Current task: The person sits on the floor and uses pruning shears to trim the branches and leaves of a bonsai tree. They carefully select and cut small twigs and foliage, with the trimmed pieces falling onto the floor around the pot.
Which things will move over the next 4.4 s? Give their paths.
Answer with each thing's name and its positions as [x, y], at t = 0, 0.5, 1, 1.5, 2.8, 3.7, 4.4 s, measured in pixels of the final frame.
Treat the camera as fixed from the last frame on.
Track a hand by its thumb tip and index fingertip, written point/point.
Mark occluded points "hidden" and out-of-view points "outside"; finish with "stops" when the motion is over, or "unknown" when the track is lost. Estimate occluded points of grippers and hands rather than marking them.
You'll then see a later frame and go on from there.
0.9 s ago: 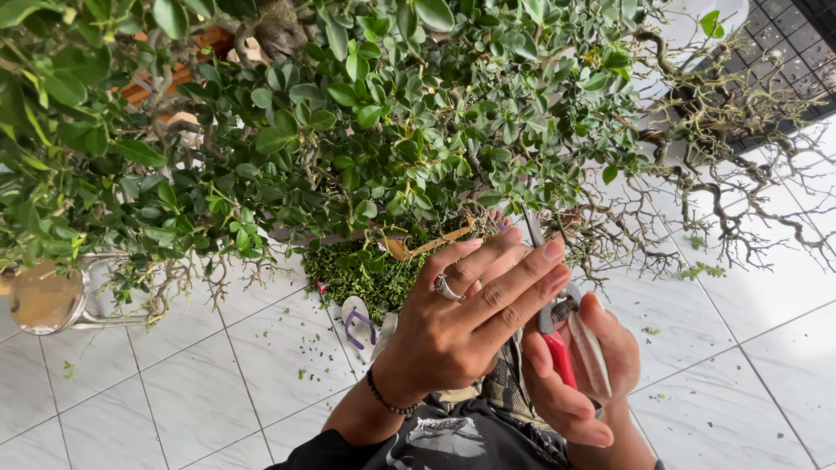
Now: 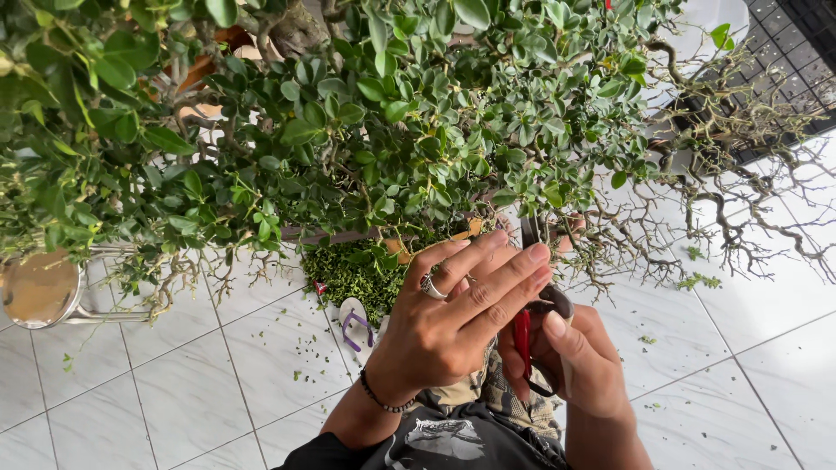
pruning shears with red and white handles: [543, 303] [544, 306] [548, 302] [542, 305] [521, 285] [563, 301] [546, 283]
left hand: [514, 302]/[550, 268] [513, 304]/[548, 272] [520, 303]/[551, 266] [515, 308]/[545, 274] [515, 210]/[511, 190] [507, 227]/[496, 211] [505, 215]/[497, 210]
right hand: [550, 322]/[520, 347] [553, 322]/[519, 351] [564, 315]/[508, 343] [541, 326]/[521, 362] [511, 304]/[491, 306] [539, 318]/[539, 293] [521, 306]/[544, 273]

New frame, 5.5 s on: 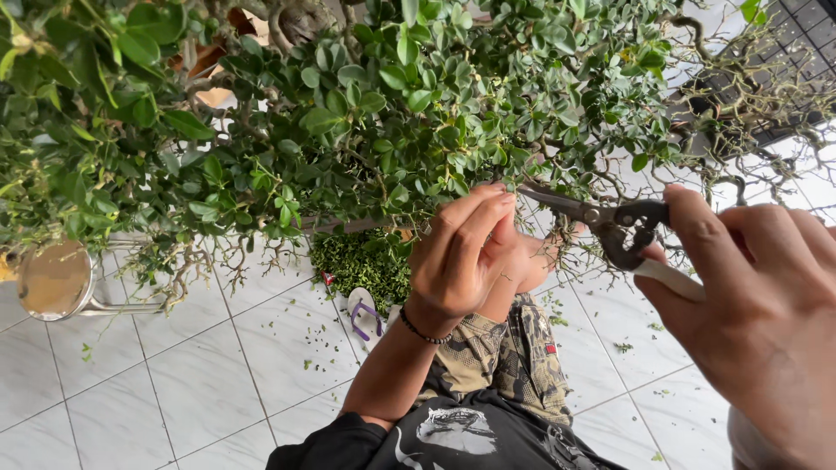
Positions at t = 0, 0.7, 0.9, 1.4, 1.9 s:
pruning shears with red and white handles: [623, 230] [631, 218] [631, 212] [626, 216] [622, 215]
right hand: [648, 237]/[672, 192] [663, 216]/[687, 187] [671, 203]/[691, 174] [664, 207]/[684, 182] [656, 209]/[678, 178]

